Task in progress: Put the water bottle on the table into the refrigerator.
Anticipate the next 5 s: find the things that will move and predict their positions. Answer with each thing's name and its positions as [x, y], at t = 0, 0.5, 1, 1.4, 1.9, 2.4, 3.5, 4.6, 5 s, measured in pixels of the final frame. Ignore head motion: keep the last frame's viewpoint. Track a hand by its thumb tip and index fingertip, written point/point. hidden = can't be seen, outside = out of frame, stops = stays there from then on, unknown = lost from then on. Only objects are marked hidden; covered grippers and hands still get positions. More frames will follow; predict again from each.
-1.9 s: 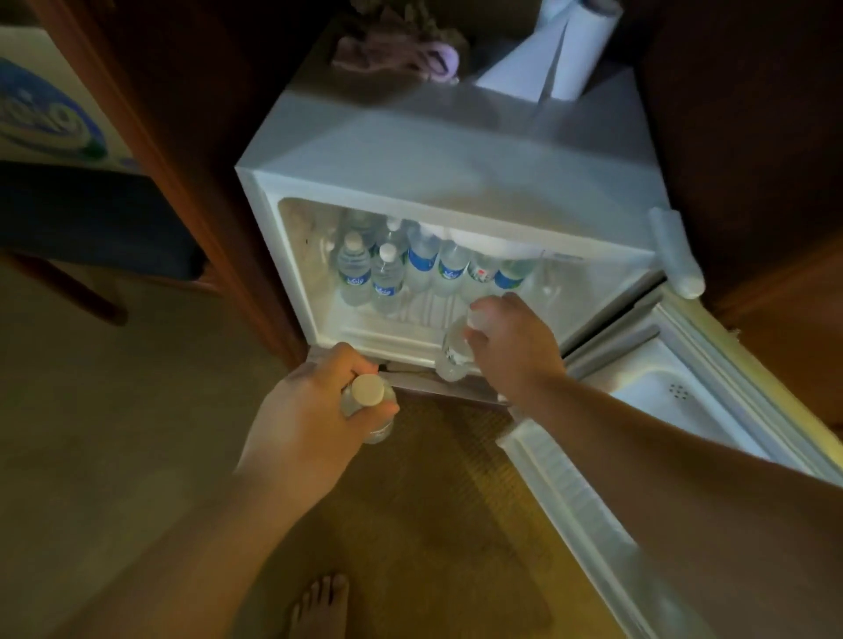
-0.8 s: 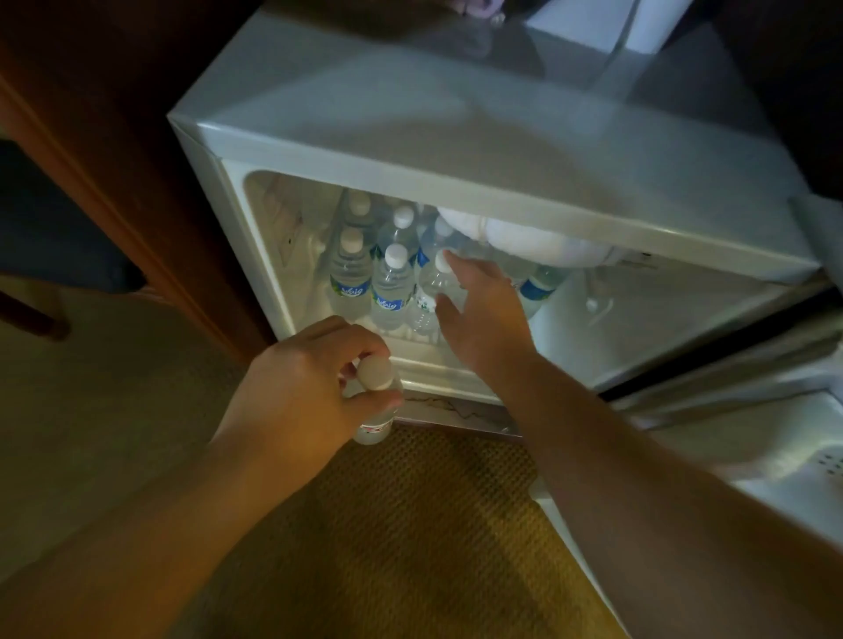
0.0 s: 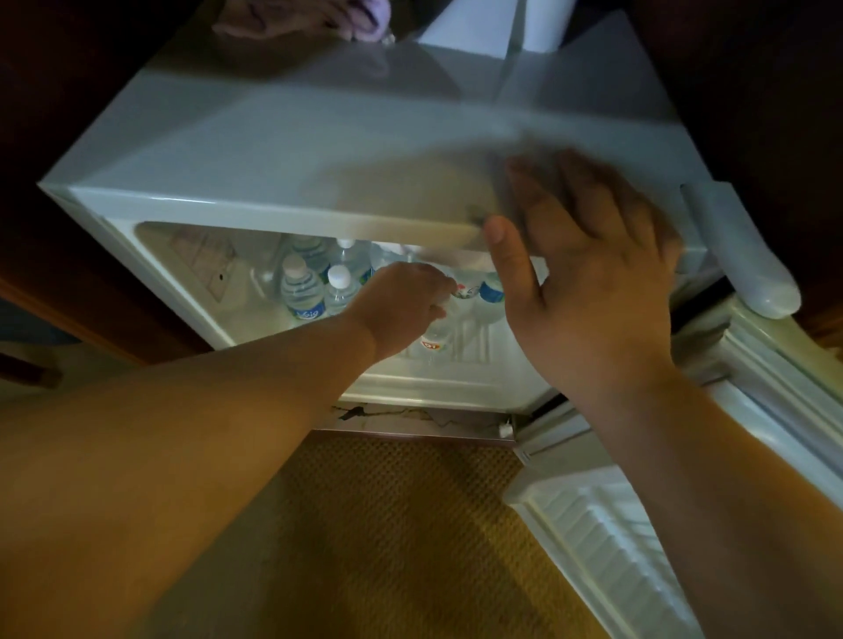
water bottle with red and orange logo: [433, 335] [431, 334] [439, 288] stops
water bottle with green and white label: hidden hidden hidden hidden hidden hidden [487, 495] [499, 311] [517, 311]
water bottle with blue and green label: hidden hidden hidden hidden hidden hidden [203, 610] [406, 353] [473, 334]
left hand: [445, 305]/[447, 290] [436, 300]/[446, 264] [405, 408]/[403, 344] unknown

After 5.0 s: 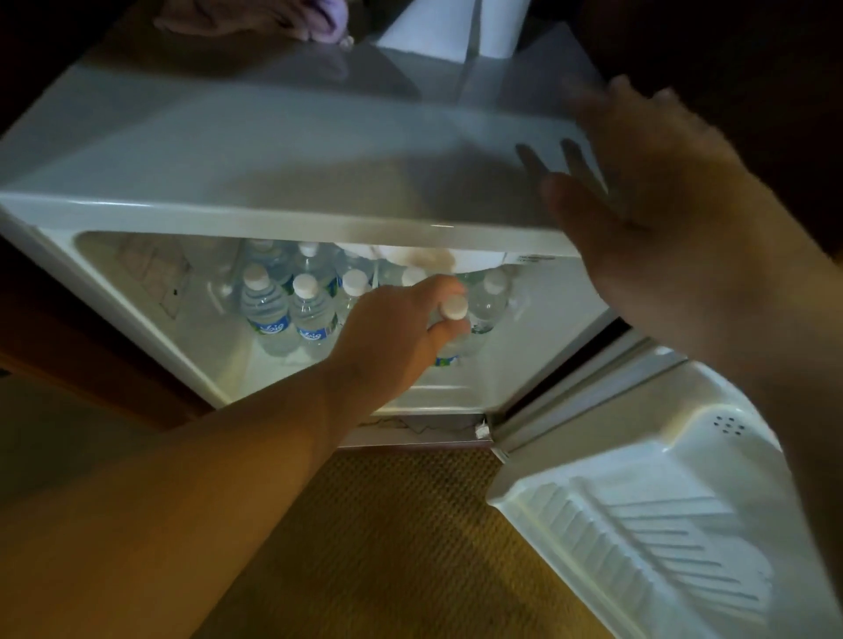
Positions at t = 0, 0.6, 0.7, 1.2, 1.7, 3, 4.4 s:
left hand: [468, 322]/[459, 292] [458, 301]/[473, 313] [471, 310]/[467, 305] [426, 327]/[458, 280] [437, 309]/[452, 278] unknown
right hand: [557, 179]/[572, 95] [559, 211]/[535, 149] [553, 210]/[536, 147] [551, 212]/[539, 147] [549, 221]/[543, 150] unknown

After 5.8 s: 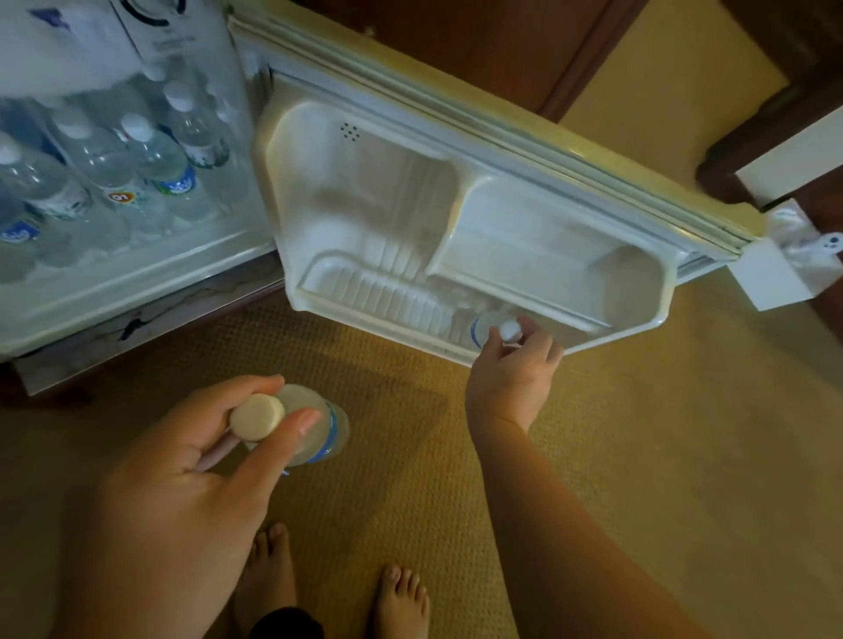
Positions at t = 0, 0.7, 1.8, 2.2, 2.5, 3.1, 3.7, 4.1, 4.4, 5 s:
water bottle with blue label: [303, 426] [341, 389] [383, 282] [435, 309] [453, 321] [459, 308] [458, 308] [445, 302] stops
white mini refrigerator door: [474, 217] [474, 217] [485, 219] [485, 212] [486, 210] [486, 208] [492, 207] [497, 210] [487, 200] [487, 200]
left hand: [305, 437]/[285, 387] [346, 406]/[327, 360] [392, 276]/[366, 257] [450, 316]/[420, 297] [475, 332]/[448, 312] [473, 294]/[457, 280] [478, 294]/[456, 287] [460, 369]/[419, 335] [374, 358]/[301, 289] unknown
right hand: [494, 332]/[516, 324] [520, 329]/[533, 322] [602, 140]/[585, 138] [602, 133]/[588, 126] [601, 145]/[586, 139] [599, 143]/[584, 135] [602, 138]/[585, 133] [603, 135]/[587, 126] [601, 127]/[612, 97] unknown

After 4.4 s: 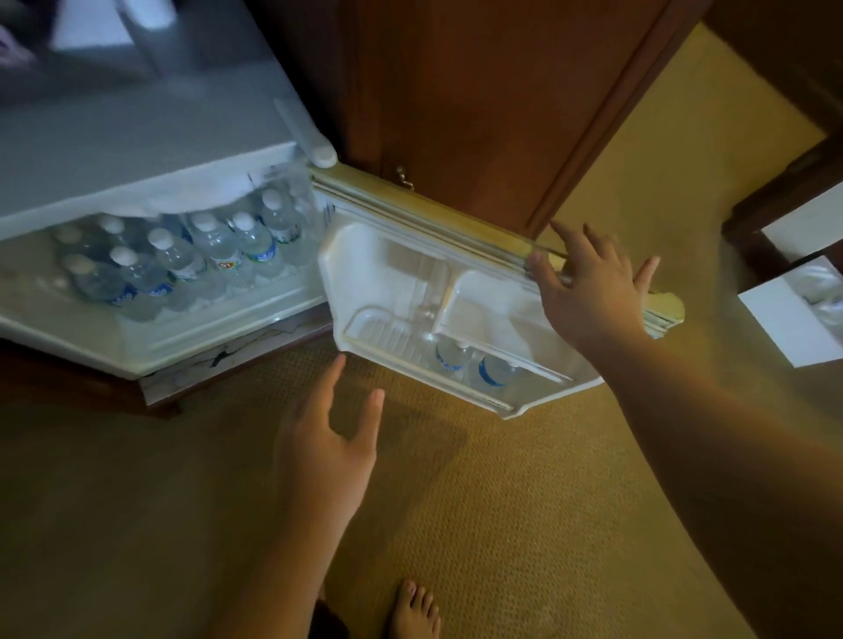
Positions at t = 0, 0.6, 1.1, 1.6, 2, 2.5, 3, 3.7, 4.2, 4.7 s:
water bottle with dark purple label: hidden hidden hidden hidden hidden [380, 344] [392, 334] [392, 326] [396, 324] [389, 320]
water bottle with blue label: hidden hidden hidden hidden hidden [194, 393] [246, 378] [267, 346] [281, 355] [342, 315]

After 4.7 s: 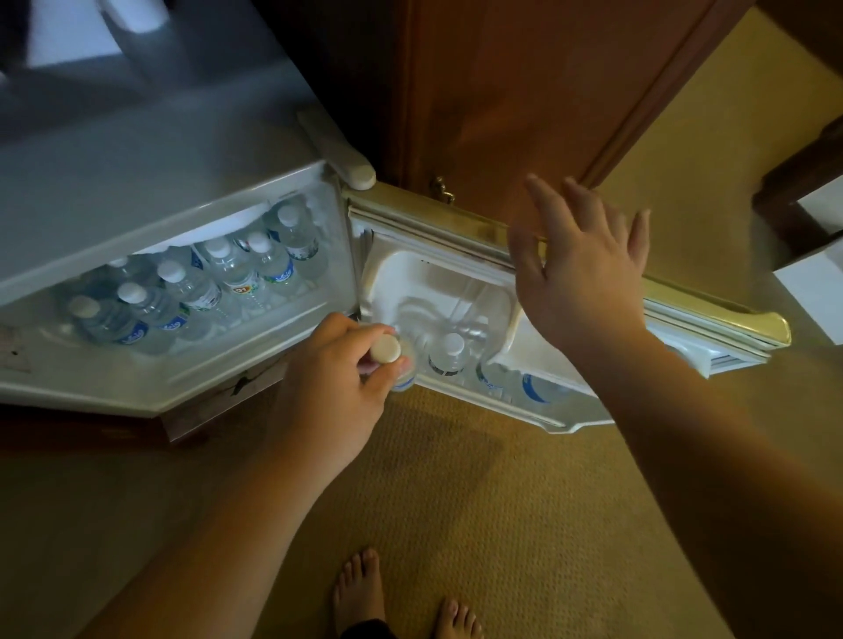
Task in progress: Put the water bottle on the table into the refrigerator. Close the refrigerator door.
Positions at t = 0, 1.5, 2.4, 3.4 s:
water bottle with blue label: [396, 364] [413, 343] hidden hidden
white mini refrigerator door: [547, 323] [551, 349] [294, 454] [80, 323]
left hand: [400, 365]/[394, 337] [380, 444]/[352, 391] outside outside
right hand: [519, 227]/[533, 184] [503, 255]/[512, 235] [295, 416]/[331, 321] [60, 320]/[103, 216]

